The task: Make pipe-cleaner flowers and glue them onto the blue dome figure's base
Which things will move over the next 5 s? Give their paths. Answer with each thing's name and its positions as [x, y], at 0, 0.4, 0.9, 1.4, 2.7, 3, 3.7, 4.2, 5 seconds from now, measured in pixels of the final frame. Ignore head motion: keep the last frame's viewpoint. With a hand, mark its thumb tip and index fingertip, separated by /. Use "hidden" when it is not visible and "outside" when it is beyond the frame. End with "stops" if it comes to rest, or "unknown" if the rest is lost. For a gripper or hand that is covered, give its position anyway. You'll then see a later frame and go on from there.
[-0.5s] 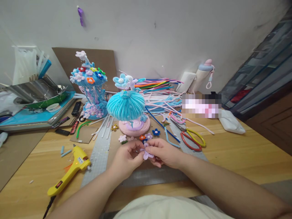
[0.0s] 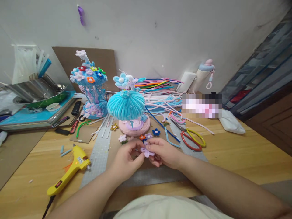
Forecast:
left hand: [145, 153]/[146, 150] [146, 147]/[144, 150] [148, 148]/[144, 148] [146, 153]/[145, 151] [146, 148]/[143, 148] [146, 152]/[145, 152] [147, 147]/[142, 149] [148, 150]/[143, 150] [150, 150]/[148, 154]
right hand: [144, 147]/[147, 153] [144, 147]/[147, 149] [144, 148]/[146, 149] [144, 154]/[146, 155] [142, 150]/[146, 153] [143, 151]/[146, 156] [146, 150]/[147, 154] [144, 145]/[149, 152] [146, 150]/[147, 150]

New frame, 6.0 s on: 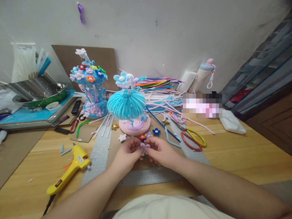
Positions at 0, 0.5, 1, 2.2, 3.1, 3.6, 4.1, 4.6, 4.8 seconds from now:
left hand: [148, 148]/[143, 147] [147, 147]/[143, 147] [151, 149]/[146, 149] [148, 147]/[146, 148] [148, 147]/[146, 152] [147, 147]/[144, 154] [148, 151]/[146, 152] stops

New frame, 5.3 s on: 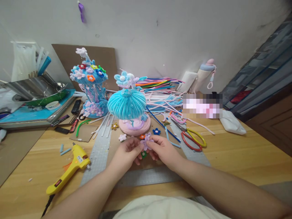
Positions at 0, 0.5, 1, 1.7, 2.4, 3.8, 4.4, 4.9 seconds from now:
lilac pipe-cleaner flower: [146, 143] [146, 146] [146, 149] [146, 147] [146, 148] [147, 149] [146, 146] [146, 148]
right hand: [145, 142]/[147, 148] [144, 146]/[147, 150] [144, 149]/[147, 155] [145, 148]/[147, 152] [143, 150]/[146, 154] [143, 150]/[146, 154] [144, 144]/[147, 149] [143, 147]/[146, 154]

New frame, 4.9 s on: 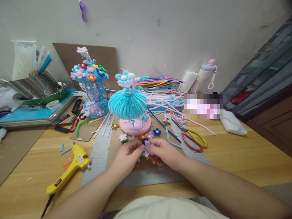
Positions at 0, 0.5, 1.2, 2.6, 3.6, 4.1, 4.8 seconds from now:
left hand: [146, 145]/[145, 152] [146, 144]/[144, 153] [146, 147]/[144, 155] [146, 145]/[146, 149] [147, 145]/[145, 153] [142, 142]/[142, 148] [147, 145]/[144, 147]
right hand: [144, 147]/[147, 154] [145, 144]/[148, 151] [144, 147]/[148, 151] [146, 144]/[149, 151] [145, 146]/[149, 153] [150, 136]/[148, 146] [143, 149]/[147, 153]

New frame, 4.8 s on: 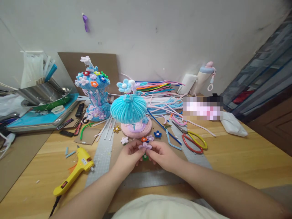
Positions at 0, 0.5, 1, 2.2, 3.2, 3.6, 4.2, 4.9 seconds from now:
lilac pipe-cleaner flower: [145, 147] [143, 150] [143, 149] [144, 147] [143, 151] [144, 151] stops
left hand: [148, 148]/[144, 149] [147, 148]/[145, 150] [147, 147]/[143, 150] [142, 145]/[139, 147] [144, 153]/[145, 153] [144, 153]/[145, 155] [144, 153]/[144, 156] [144, 154]/[144, 158]
right hand: [144, 151]/[148, 156] [145, 154]/[147, 157] [143, 151]/[147, 155] [149, 141]/[150, 149] [147, 152]/[148, 157] [147, 153]/[148, 158] [148, 154]/[151, 158] [148, 155]/[151, 158]

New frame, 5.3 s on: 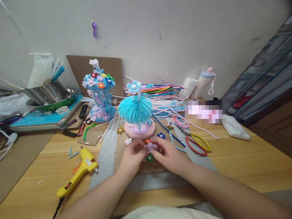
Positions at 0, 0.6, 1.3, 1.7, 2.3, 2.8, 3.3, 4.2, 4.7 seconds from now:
lilac pipe-cleaner flower: [151, 147] [152, 151] [151, 151] [151, 154] [150, 149] [150, 151] [150, 148] [149, 148] [150, 150]
left hand: [150, 147]/[146, 148] [152, 150]/[150, 153] [148, 153]/[149, 156] [148, 157]/[147, 160] [149, 150]/[149, 152] [151, 153]/[150, 157] [153, 150]/[150, 150] [150, 149]/[150, 151] [150, 152]/[150, 152]
right hand: [151, 150]/[149, 147] [151, 153]/[153, 157] [150, 152]/[154, 157] [152, 155]/[157, 160] [152, 148]/[153, 153] [153, 152]/[158, 158] [151, 150]/[152, 154] [151, 150]/[152, 155] [151, 152]/[153, 157]

